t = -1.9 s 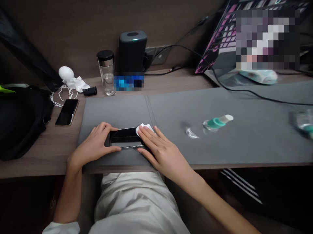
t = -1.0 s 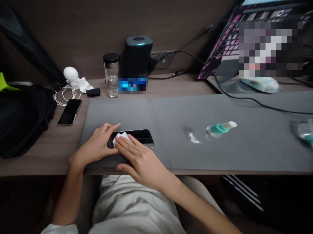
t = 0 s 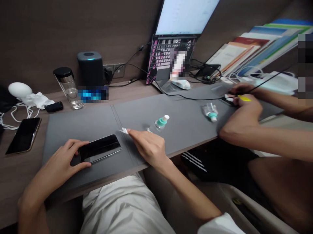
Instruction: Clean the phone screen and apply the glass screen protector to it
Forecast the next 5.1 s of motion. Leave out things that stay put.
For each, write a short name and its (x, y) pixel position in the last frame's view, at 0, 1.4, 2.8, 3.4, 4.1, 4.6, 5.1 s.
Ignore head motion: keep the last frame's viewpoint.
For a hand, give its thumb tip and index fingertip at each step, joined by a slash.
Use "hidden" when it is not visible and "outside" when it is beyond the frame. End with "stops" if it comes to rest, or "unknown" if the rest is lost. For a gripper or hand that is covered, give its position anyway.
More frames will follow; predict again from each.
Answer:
folded white cleaning wipe: (125, 131) (135, 133) stops
left hand: (90, 160)/(89, 144) (86, 163)/(94, 151) (85, 163)/(91, 149) (83, 163)/(90, 151) (82, 163)/(91, 149) (83, 163)/(91, 153) (89, 163)/(90, 149)
right hand: (136, 137)/(124, 130) (115, 152)/(108, 138) (114, 152)/(111, 140) (113, 152)/(109, 140) stops

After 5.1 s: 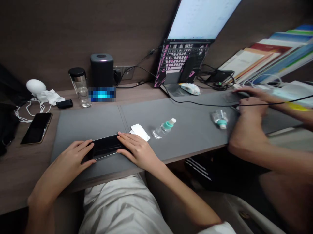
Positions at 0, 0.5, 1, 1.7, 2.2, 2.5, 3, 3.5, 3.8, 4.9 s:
folded white cleaning wipe: (140, 133) (140, 133) (140, 133) (140, 133) (140, 133) (140, 133) (140, 133) (140, 133) (140, 133) (132, 133)
left hand: (94, 159)/(95, 145) (93, 157)/(95, 141) (97, 158)/(98, 142) (95, 157)/(98, 145) (97, 158)/(97, 143) (100, 157)/(98, 139) (101, 154)/(97, 138) (101, 155)/(98, 139) (101, 156)/(98, 140) (102, 160)/(98, 143)
right hand: (117, 150)/(113, 137) (118, 151)/(115, 138) (119, 150)/(115, 138) (119, 150)/(116, 139) (119, 150)/(117, 139) (119, 150)/(117, 139) (118, 150)/(115, 138) (119, 151)/(115, 135) (120, 151)/(119, 130) (138, 137)/(133, 134)

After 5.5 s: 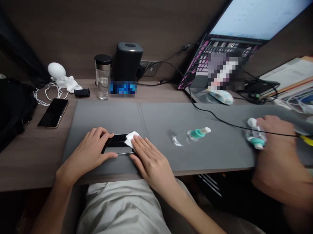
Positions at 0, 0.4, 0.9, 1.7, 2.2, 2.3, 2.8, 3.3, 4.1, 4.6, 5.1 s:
folded white cleaning wipe: (132, 139) (134, 144) (132, 142) (145, 135) (142, 136) (142, 134) (134, 139) (133, 147) (129, 140) (108, 143) (129, 140)
left hand: (118, 156)/(115, 137) (118, 155)/(114, 137) (118, 154)/(114, 136) (119, 155)/(114, 137) (118, 155)/(114, 137) (118, 156)/(114, 137) (118, 155)/(114, 137) (120, 155)/(115, 137) (104, 157)/(105, 129) (103, 153)/(107, 130) (104, 153)/(106, 131)
right hand: (133, 154)/(130, 139) (134, 163)/(132, 145) (129, 161)/(130, 140) (146, 143)/(146, 126) (144, 152)/(141, 132) (147, 148)/(140, 134) (132, 158)/(134, 136) (130, 164)/(128, 143) (117, 159)/(122, 141) (105, 157)/(103, 145) (123, 157)/(122, 141)

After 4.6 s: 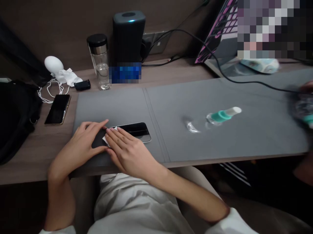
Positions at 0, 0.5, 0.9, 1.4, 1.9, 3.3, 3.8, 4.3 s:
black smartphone with silver edge: (129, 134) (124, 137) (127, 135) (123, 137) stops
folded white cleaning wipe: (110, 136) (132, 131) (128, 131) (129, 131) (140, 130) (151, 133) (153, 134) (151, 131)
left hand: (107, 145)/(109, 122) (108, 146)/(108, 123) (106, 143)/(108, 121) (94, 134)/(106, 123) (84, 136)/(105, 126) (91, 121)/(98, 110) (92, 121)/(99, 114) (93, 123)/(101, 116)
right hand: (108, 150)/(105, 138) (127, 149)/(125, 133) (110, 159)/(110, 135) (107, 163)/(111, 131) (123, 151)/(121, 130) (137, 149)/(133, 131) (138, 151)/(134, 130) (136, 148)/(133, 128)

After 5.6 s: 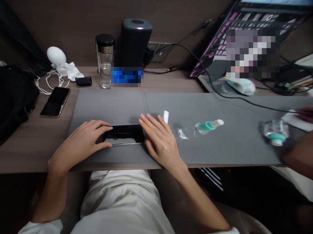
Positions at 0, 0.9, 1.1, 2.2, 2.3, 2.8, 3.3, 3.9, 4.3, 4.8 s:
left hand: (112, 144)/(113, 130) (108, 142)/(113, 132) (108, 142)/(113, 132) (105, 136)/(113, 130) (107, 139)/(112, 131) (107, 143)/(112, 131) (104, 139)/(112, 131) (105, 143)/(113, 132) (106, 142)/(113, 132) (107, 141)/(112, 132)
right hand: (149, 136)/(141, 119) (148, 144)/(138, 136) (148, 144)/(139, 136) (144, 143)/(143, 135) stops

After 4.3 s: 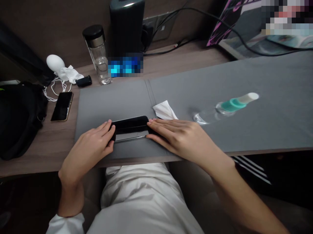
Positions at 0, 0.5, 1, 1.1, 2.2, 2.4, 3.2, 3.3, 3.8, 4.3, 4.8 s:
right hand: (150, 134)/(147, 126) (150, 134)/(147, 126) (150, 134)/(148, 125) (150, 133)/(148, 125) (150, 133)/(148, 126) (150, 133)/(149, 125) (151, 134)/(148, 126) (151, 133)/(148, 127) (151, 133)/(147, 126) (149, 134)/(147, 124) (147, 133)/(143, 116)

